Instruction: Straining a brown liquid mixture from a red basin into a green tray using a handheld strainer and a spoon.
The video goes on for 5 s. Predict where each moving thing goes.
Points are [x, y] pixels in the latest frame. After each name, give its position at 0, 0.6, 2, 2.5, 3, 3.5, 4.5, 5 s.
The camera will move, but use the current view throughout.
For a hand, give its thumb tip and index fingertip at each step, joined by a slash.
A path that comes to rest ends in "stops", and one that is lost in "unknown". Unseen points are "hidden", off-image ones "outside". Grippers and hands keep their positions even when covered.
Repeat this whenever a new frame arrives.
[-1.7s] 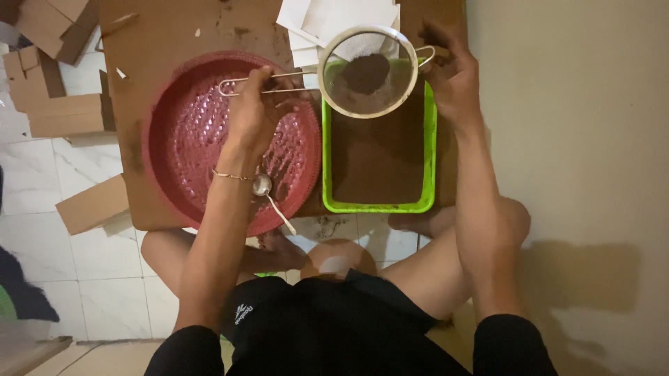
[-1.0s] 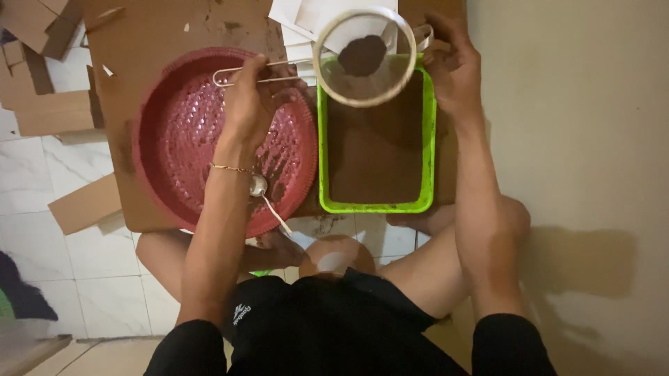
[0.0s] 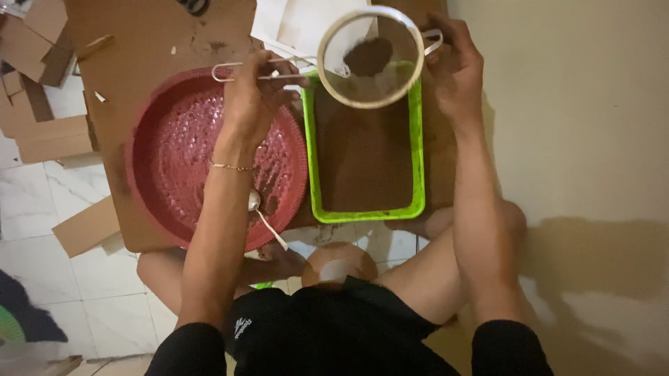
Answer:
metal mesh strainer: [366, 59] [368, 58] [352, 63] [341, 63] [335, 64] [327, 78] stops
left hand: [263, 53]/[278, 61] [264, 51]/[276, 64] [242, 53]/[261, 67] [233, 61]/[255, 80] [238, 65]/[259, 81] [225, 75]/[249, 93] [223, 78]/[251, 97] [226, 80]/[248, 100]
right hand: [421, 50]/[429, 17] [429, 48]/[434, 13] [412, 52]/[417, 11] [397, 66]/[408, 17] [394, 66]/[400, 19] [394, 71]/[390, 22] [385, 74]/[390, 24] [392, 75]/[391, 25]

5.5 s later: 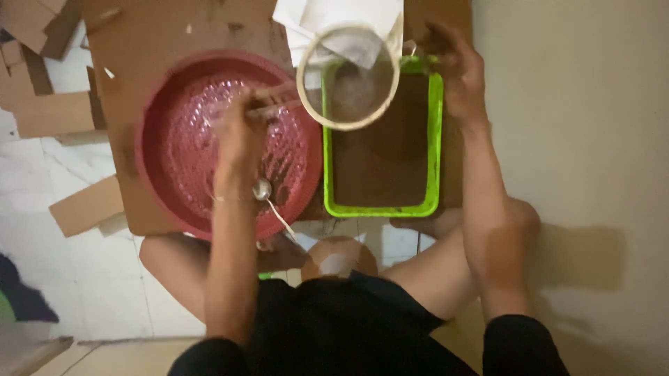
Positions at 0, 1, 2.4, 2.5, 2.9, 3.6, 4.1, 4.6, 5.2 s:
metal mesh strainer: [344, 78] [360, 136] [367, 115] [379, 136] [373, 127] [389, 141] [360, 142] [219, 154] [256, 180]
left hand: [248, 91]/[268, 98] [277, 149]/[303, 164] [287, 132]/[308, 136] [295, 136]/[316, 143] [287, 133]/[305, 146] [299, 143]/[320, 156] [278, 150]/[296, 151] [156, 201]/[176, 194] [229, 241]/[245, 224]
right hand: [444, 58]/[430, 25] [395, 21]/[400, 23] [443, 132]/[443, 107] [435, 125]/[438, 93] [440, 126]/[446, 95] [441, 133]/[450, 105] [426, 161]/[428, 146] [296, 243]/[310, 232] [241, 220]/[244, 211]

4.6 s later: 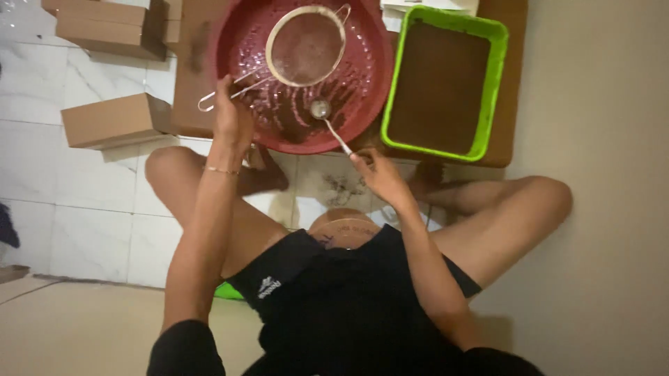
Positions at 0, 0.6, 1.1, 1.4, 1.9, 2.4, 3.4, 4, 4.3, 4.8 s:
metal mesh strainer: [303, 48] [336, 79] [421, 91] [425, 121] [439, 92] [429, 98] [435, 59] [446, 62] [430, 86] [432, 105]
left hand: [230, 79]/[248, 79] [298, 130]/[312, 123] [351, 179]/[347, 171] [371, 204]/[370, 199] [365, 218]/[362, 212] [358, 215]/[353, 208] [358, 215]/[351, 214] stops
right hand: [354, 157]/[361, 158] [310, 117]/[307, 117] [399, 133]/[390, 128] [415, 167]/[415, 164] [433, 133]/[427, 145] [419, 136]/[413, 145] [425, 101]/[419, 108] [439, 108]/[430, 118] [427, 126]/[420, 133] [427, 144]/[419, 151]

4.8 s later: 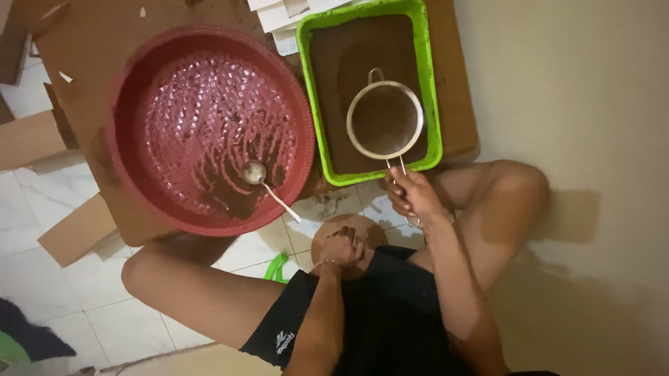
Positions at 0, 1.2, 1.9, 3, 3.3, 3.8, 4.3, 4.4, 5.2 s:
metal mesh strainer: [386, 123] [378, 100] [351, 105] [355, 74] [327, 85] [308, 100] [397, 67] [397, 56] [406, 47]
left hand: [358, 239]/[352, 238] [363, 237]/[354, 236] [339, 185]/[345, 189] [374, 199]/[365, 164] [271, 137]/[286, 141] [287, 128]/[290, 118] [325, 166]/[332, 165] [307, 155]/[313, 160] [290, 149]/[290, 145]
right hand: [395, 168]/[390, 179] [384, 146]/[377, 156] [333, 168]/[324, 160] [359, 166]/[357, 143] [381, 156]/[367, 137] [439, 153]/[407, 100] [524, 10]/[475, 30] [523, 3]/[477, 27] [535, 6]/[487, 29]

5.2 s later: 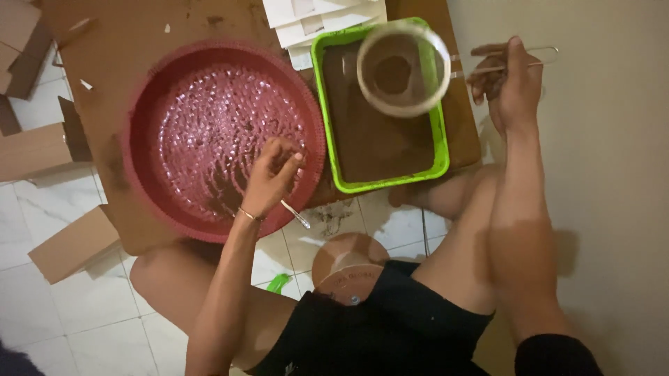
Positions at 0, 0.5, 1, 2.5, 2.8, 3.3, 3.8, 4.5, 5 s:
metal mesh strainer: [408, 69] [402, 69] [393, 76] [404, 75] [408, 88] [412, 68] [406, 76] stops
right hand: [517, 38]/[477, 56] [512, 37]/[474, 52] [498, 34]/[463, 49] [503, 37]/[472, 54] [510, 34]/[477, 53] [520, 33]/[483, 53] [516, 32]/[478, 51] [513, 30]/[476, 48] [510, 33]/[473, 50]

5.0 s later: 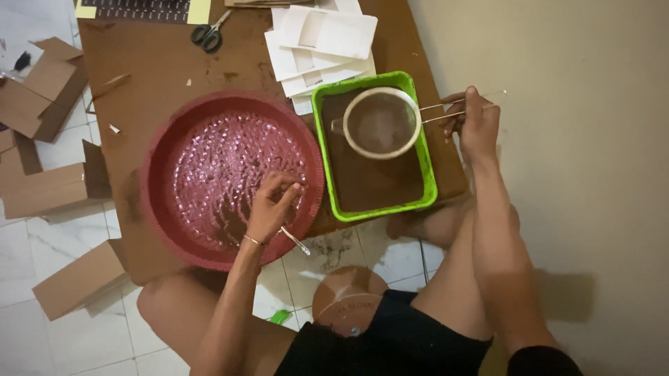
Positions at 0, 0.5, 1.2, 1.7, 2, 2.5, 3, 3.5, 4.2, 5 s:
metal mesh strainer: [386, 122] [377, 87] [289, 151] [283, 154] [281, 157] [278, 165] [274, 175] [263, 195] [267, 196] [266, 211]
metal spoon: [290, 234] [290, 234] [276, 222] [241, 224] [231, 242] [214, 219] [219, 244] [223, 250] [251, 231] [265, 236]
left hand: [299, 188]/[302, 184] [255, 213]/[261, 213] [293, 238]/[291, 231] [233, 229]/[238, 224] [223, 230]/[230, 229] [204, 230]/[208, 219] [221, 259]/[223, 251] [231, 257]/[227, 256] [254, 246]/[252, 235] [259, 243]/[261, 244]
right hand: [473, 88]/[445, 101] [461, 87]/[439, 88] [357, 150]/[339, 142] [351, 153]/[333, 142] [350, 154]/[332, 145] [344, 160]/[326, 150] [330, 178]/[312, 167] [314, 206]/[295, 198] [320, 206]/[302, 197] [319, 211]/[302, 208]

